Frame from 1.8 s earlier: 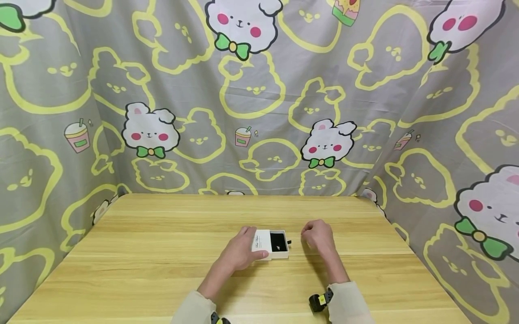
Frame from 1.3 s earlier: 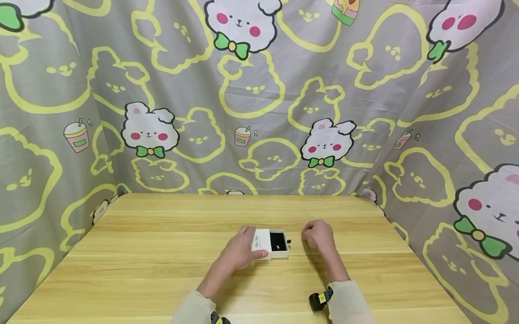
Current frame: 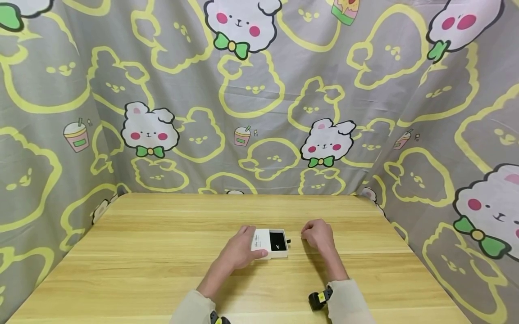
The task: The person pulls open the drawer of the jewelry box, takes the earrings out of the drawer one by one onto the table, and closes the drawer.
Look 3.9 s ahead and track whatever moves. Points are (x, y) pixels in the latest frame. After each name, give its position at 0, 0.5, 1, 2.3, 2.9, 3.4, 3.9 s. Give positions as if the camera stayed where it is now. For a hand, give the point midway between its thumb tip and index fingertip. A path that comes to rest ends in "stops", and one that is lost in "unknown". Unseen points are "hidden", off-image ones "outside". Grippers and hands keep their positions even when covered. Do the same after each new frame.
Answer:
right hand: (304, 236) (303, 232) (301, 227) (279, 237) (278, 244) (279, 247) (279, 249)

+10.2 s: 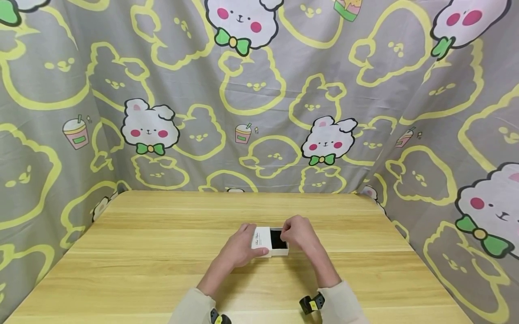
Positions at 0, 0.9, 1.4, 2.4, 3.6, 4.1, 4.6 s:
small silver earring: (282, 240) (288, 237) (291, 235) (300, 234) stops
right hand: (286, 240) (290, 236) (295, 235) (303, 232) (309, 235) stops

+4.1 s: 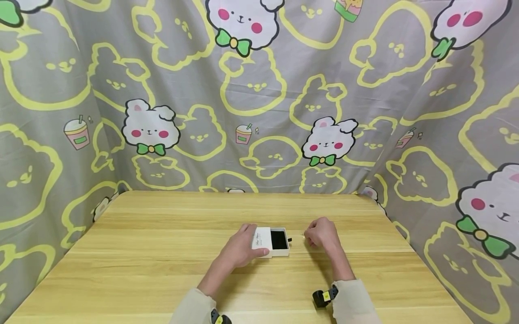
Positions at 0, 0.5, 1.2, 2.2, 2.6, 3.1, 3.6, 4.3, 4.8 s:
right hand: (309, 238) (309, 239) (309, 239) (309, 239) (309, 239) (309, 238) (305, 233) (289, 233) (285, 235)

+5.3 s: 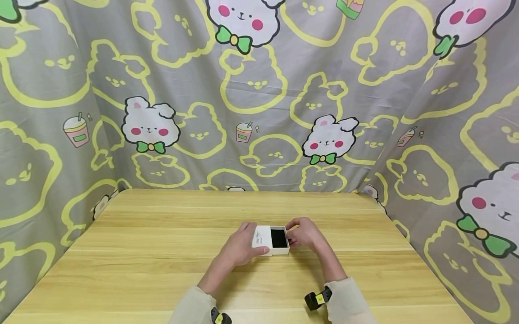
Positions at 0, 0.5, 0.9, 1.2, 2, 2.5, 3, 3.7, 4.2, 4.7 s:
right hand: (287, 236) (287, 236) (286, 238) (284, 238) (281, 238) (278, 238) (276, 237) (272, 239) stops

